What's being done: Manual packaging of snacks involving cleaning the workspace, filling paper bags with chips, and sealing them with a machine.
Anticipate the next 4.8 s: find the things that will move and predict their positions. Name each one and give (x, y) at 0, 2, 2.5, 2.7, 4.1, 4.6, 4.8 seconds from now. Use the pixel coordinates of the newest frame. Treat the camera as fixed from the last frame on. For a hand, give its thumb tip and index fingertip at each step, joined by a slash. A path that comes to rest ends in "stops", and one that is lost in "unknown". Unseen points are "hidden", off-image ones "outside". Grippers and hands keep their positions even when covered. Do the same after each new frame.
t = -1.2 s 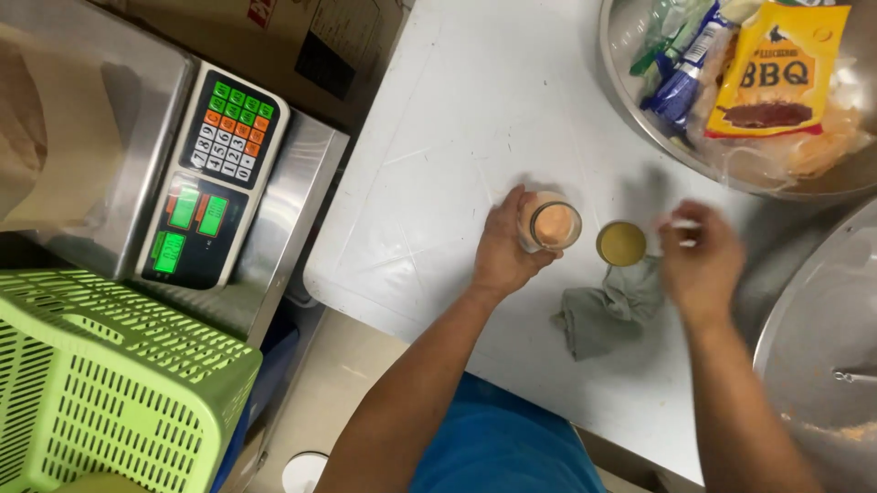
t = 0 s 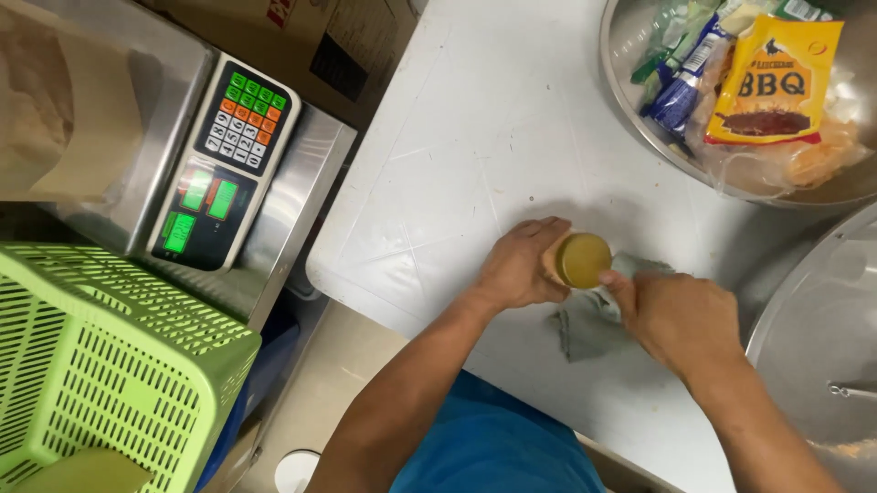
glass jar of orange seasoning: (563, 259) outside outside outside outside outside hidden
gold jar lid: (585, 260) outside outside outside outside hidden hidden
grey-green cleaning cloth: (603, 315) (616, 311) (572, 252) (569, 263) (517, 318) (508, 255) (508, 255)
left hand: (565, 296)/(568, 224) outside (574, 250)/(588, 244) (616, 269)/(626, 272) outside/(424, 437) outside outside
right hand: (607, 273)/(643, 313) (580, 323)/(584, 320) (597, 251)/(596, 222) (627, 238)/(597, 226) (513, 363)/(510, 363) (550, 317)/(536, 261) (472, 365)/(469, 319)

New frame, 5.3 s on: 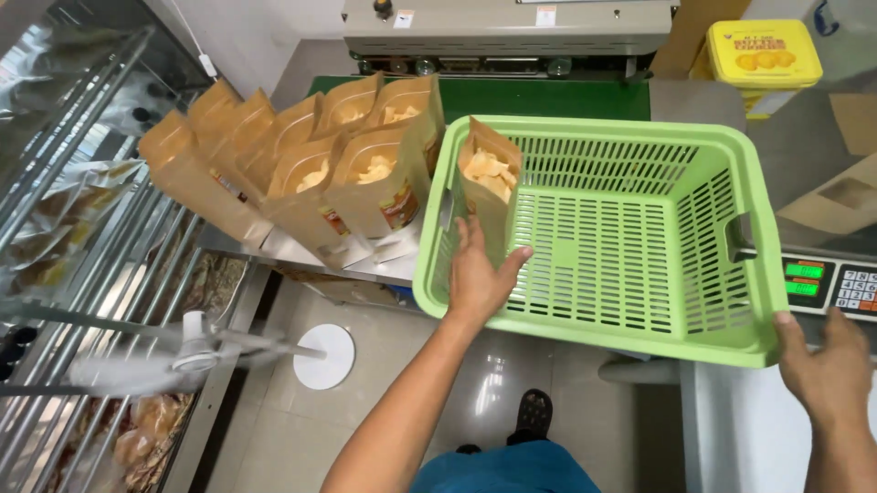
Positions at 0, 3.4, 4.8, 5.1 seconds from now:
kraft paper pouch of chips: (491, 185) (633, 225) (652, 224) (647, 221)
left hand: (528, 248)/(470, 219) (600, 211)/(594, 192) (603, 206)/(607, 209) (604, 213)/(605, 196)
right hand: (782, 318)/(827, 310) (876, 369)/(851, 352) (710, 225)/(705, 228) (697, 238)/(700, 215)

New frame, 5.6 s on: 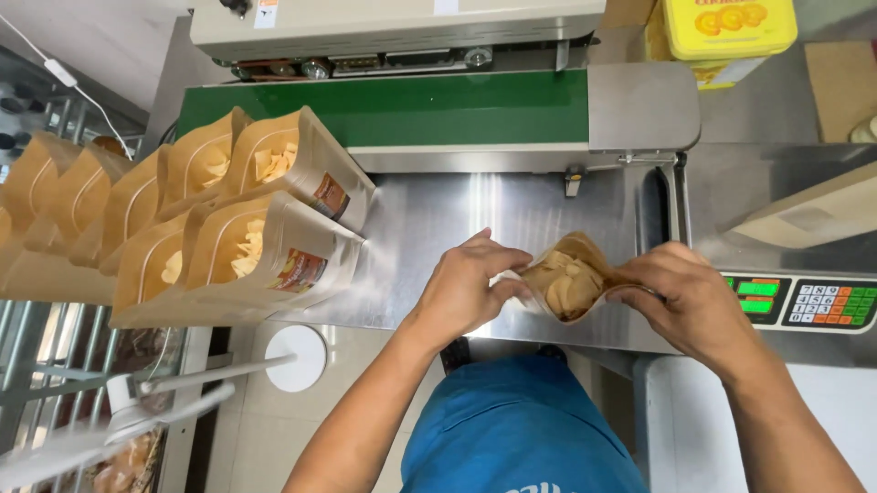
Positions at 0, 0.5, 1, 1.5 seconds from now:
left hand: (528, 287)/(528, 258) (548, 279)/(540, 268) (544, 265)/(532, 283) (550, 273)/(555, 267)
right hand: (614, 295)/(613, 278) (605, 300)/(612, 269) (599, 283)/(593, 269) (587, 279)/(596, 275)

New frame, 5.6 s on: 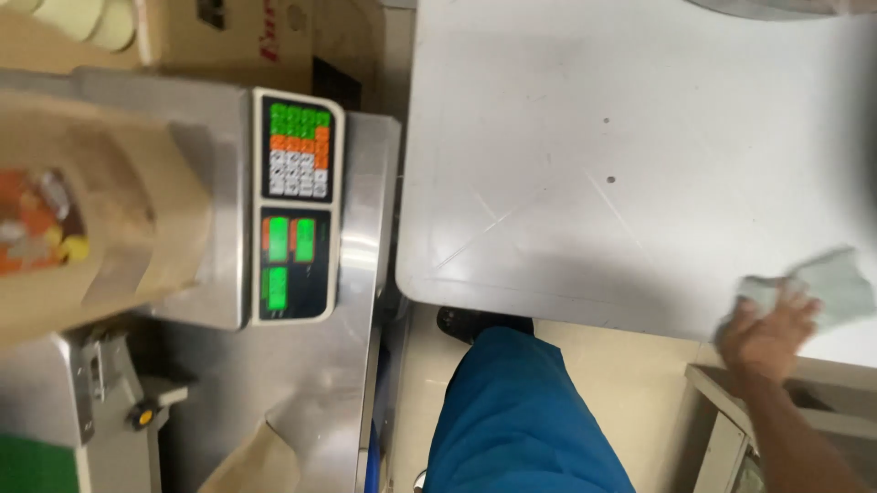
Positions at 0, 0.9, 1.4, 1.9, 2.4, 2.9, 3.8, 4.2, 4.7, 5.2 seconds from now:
grey-green cleaning cloth: (809, 292) (649, 251) (584, 74) hidden hidden hidden (773, 261) (773, 261) hidden hidden
kraft paper pouch of chips: (258, 466) (258, 466) (258, 466) (258, 466) (258, 466) outside outside outside outside outside
kraft paper pouch of chips: (89, 219) (89, 219) (89, 219) (89, 219) (89, 219) (89, 219) (89, 219) (89, 219) (89, 219) outside
right hand: (725, 301)/(754, 281) (651, 254)/(640, 261) (559, 130)/(557, 97) (602, 182)/(609, 178) (260, 423)/(223, 416) outside outside outside outside outside

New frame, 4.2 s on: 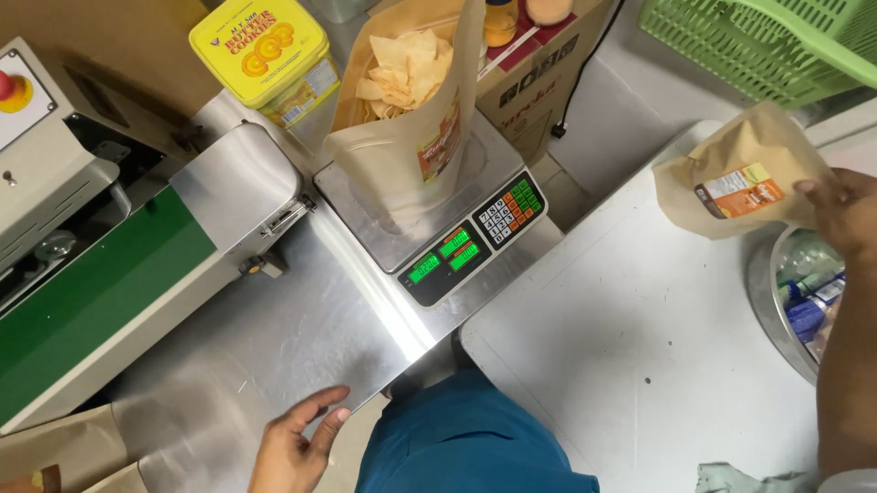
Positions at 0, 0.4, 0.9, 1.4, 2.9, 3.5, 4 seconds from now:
kraft paper pouch of chips: (740, 178) (697, 204) stops
kraft paper pouch of chips: (408, 116) (408, 116) (378, 161) (249, 378) (262, 364) stops
left hand: (347, 410)/(350, 392) (340, 223)/(300, 177) (255, 238)/(267, 227) (164, 437)/(175, 430) (216, 411)/(215, 406) (224, 392)/(217, 394) (244, 395)/(240, 378)
right hand: (796, 177)/(810, 176) (668, 104)/(685, 56) (447, 126)/(453, 134) (308, 342)/(291, 346) (301, 357)/(291, 328) (302, 332)/(309, 329) (285, 348)/(293, 346)

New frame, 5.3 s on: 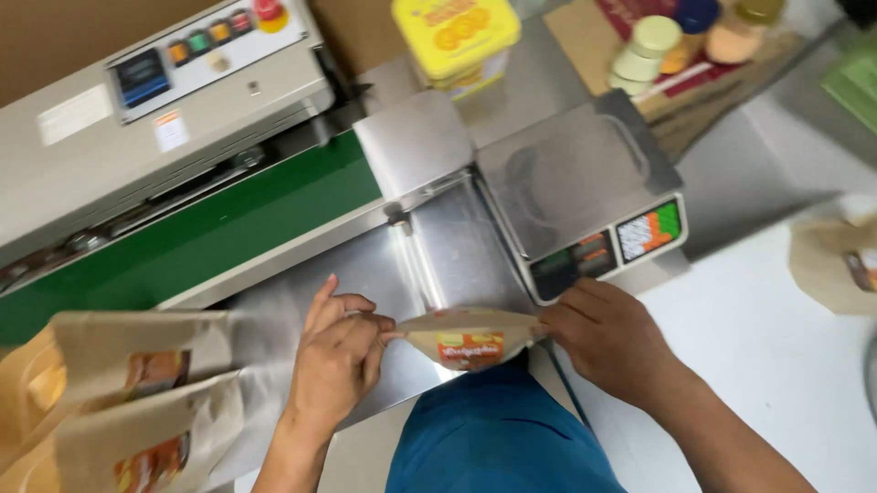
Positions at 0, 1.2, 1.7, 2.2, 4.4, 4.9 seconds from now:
kraft paper pouch of chips: (466, 338) (798, 268) (777, 247) hidden hidden hidden
yellow butter cookies tub: (456, 36) (456, 36) (451, 29) outside hidden hidden
digital weighing scale: (582, 196) (582, 196) (584, 192) (553, 135) (505, 78) (503, 70)
left hand: (398, 330)/(383, 339) (456, 257)/(447, 241) (435, 64)/(421, 82) (434, 11)/(439, 19) unknown
right hand: (542, 320)/(547, 323) (797, 299)/(806, 287) (607, 285)/(618, 274) (575, 234)/(591, 226) (559, 4)/(575, 50) (592, 24)/(597, 20)

